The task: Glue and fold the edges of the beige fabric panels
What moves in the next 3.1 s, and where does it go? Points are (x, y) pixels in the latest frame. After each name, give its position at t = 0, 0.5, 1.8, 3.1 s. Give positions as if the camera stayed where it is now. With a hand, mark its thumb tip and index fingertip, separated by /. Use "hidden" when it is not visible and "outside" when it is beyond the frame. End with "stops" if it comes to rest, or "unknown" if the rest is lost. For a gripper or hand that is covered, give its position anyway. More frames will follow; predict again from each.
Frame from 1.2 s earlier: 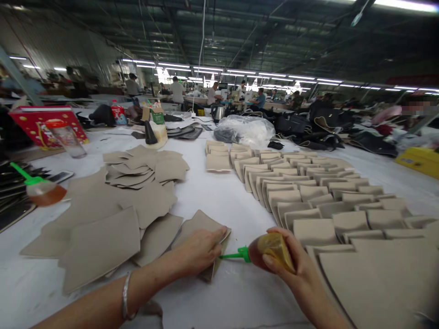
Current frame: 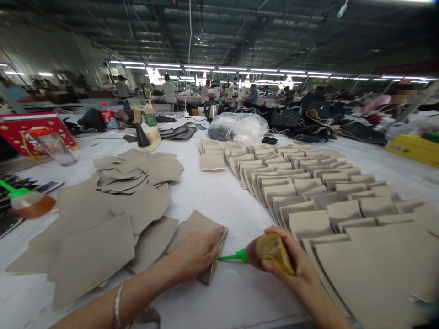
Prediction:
amber glue bottle with green nozzle: (266, 253) (267, 250) (272, 238) (262, 278)
right hand: (265, 259)/(268, 236) (266, 256)/(269, 232) (267, 242)/(275, 223) (264, 278)/(268, 254)

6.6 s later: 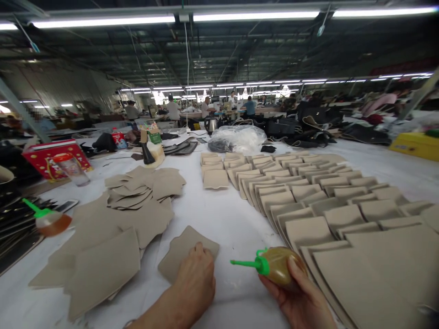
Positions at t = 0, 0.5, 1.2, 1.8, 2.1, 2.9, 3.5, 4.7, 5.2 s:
amber glue bottle with green nozzle: (280, 267) (260, 251) (253, 246) (249, 259) (244, 271) (245, 276) (248, 275) (255, 253) (254, 261)
left hand: (202, 273)/(207, 262) (203, 256)/(216, 244) (205, 258)/(216, 243) (204, 258)/(216, 243) (204, 260)/(215, 241) (205, 260)/(213, 242) (206, 259)/(213, 243) (207, 257)/(217, 244) (207, 256)/(218, 244)
right hand: (290, 258)/(283, 251) (253, 252)/(265, 231) (245, 252)/(255, 231) (243, 256)/(252, 237) (242, 265)/(248, 244) (240, 277)/(246, 252) (243, 281)/(248, 254) (250, 259)/(256, 238) (248, 262)/(254, 240)

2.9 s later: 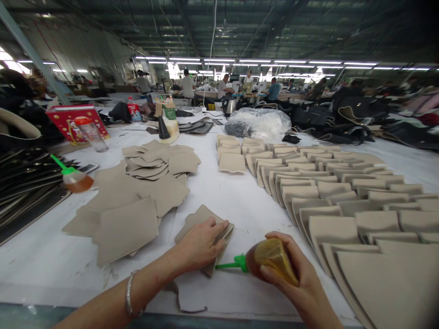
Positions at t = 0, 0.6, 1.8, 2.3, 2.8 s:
amber glue bottle with green nozzle: (268, 261) (272, 261) (280, 241) (278, 249) (281, 240)
right hand: (264, 262)/(269, 239) (266, 266)/(271, 242) (273, 246)/(282, 227) (272, 249)/(280, 228) (272, 244)/(283, 224)

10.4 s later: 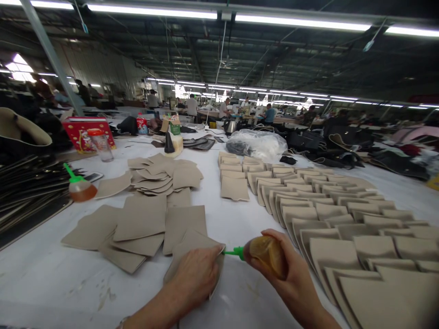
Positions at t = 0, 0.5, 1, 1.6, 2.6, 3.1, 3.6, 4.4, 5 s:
amber glue bottle with green nozzle: (263, 255) (265, 245) (269, 261) (266, 255) (269, 279) (269, 283) (270, 272) (273, 263) (274, 259)
left hand: (211, 262)/(225, 248) (215, 262)/(225, 249) (212, 264)/(222, 249) (213, 265)/(223, 252) (219, 268)/(221, 254) (218, 268)/(222, 255) (217, 266)/(222, 254) stops
right hand: (254, 256)/(263, 234) (258, 244)/(266, 231) (267, 255)/(271, 245) (262, 256)/(267, 239) (266, 284)/(268, 257) (267, 290)/(268, 260) (265, 277)/(268, 251) (266, 266)/(272, 243) (268, 262)/(274, 242)

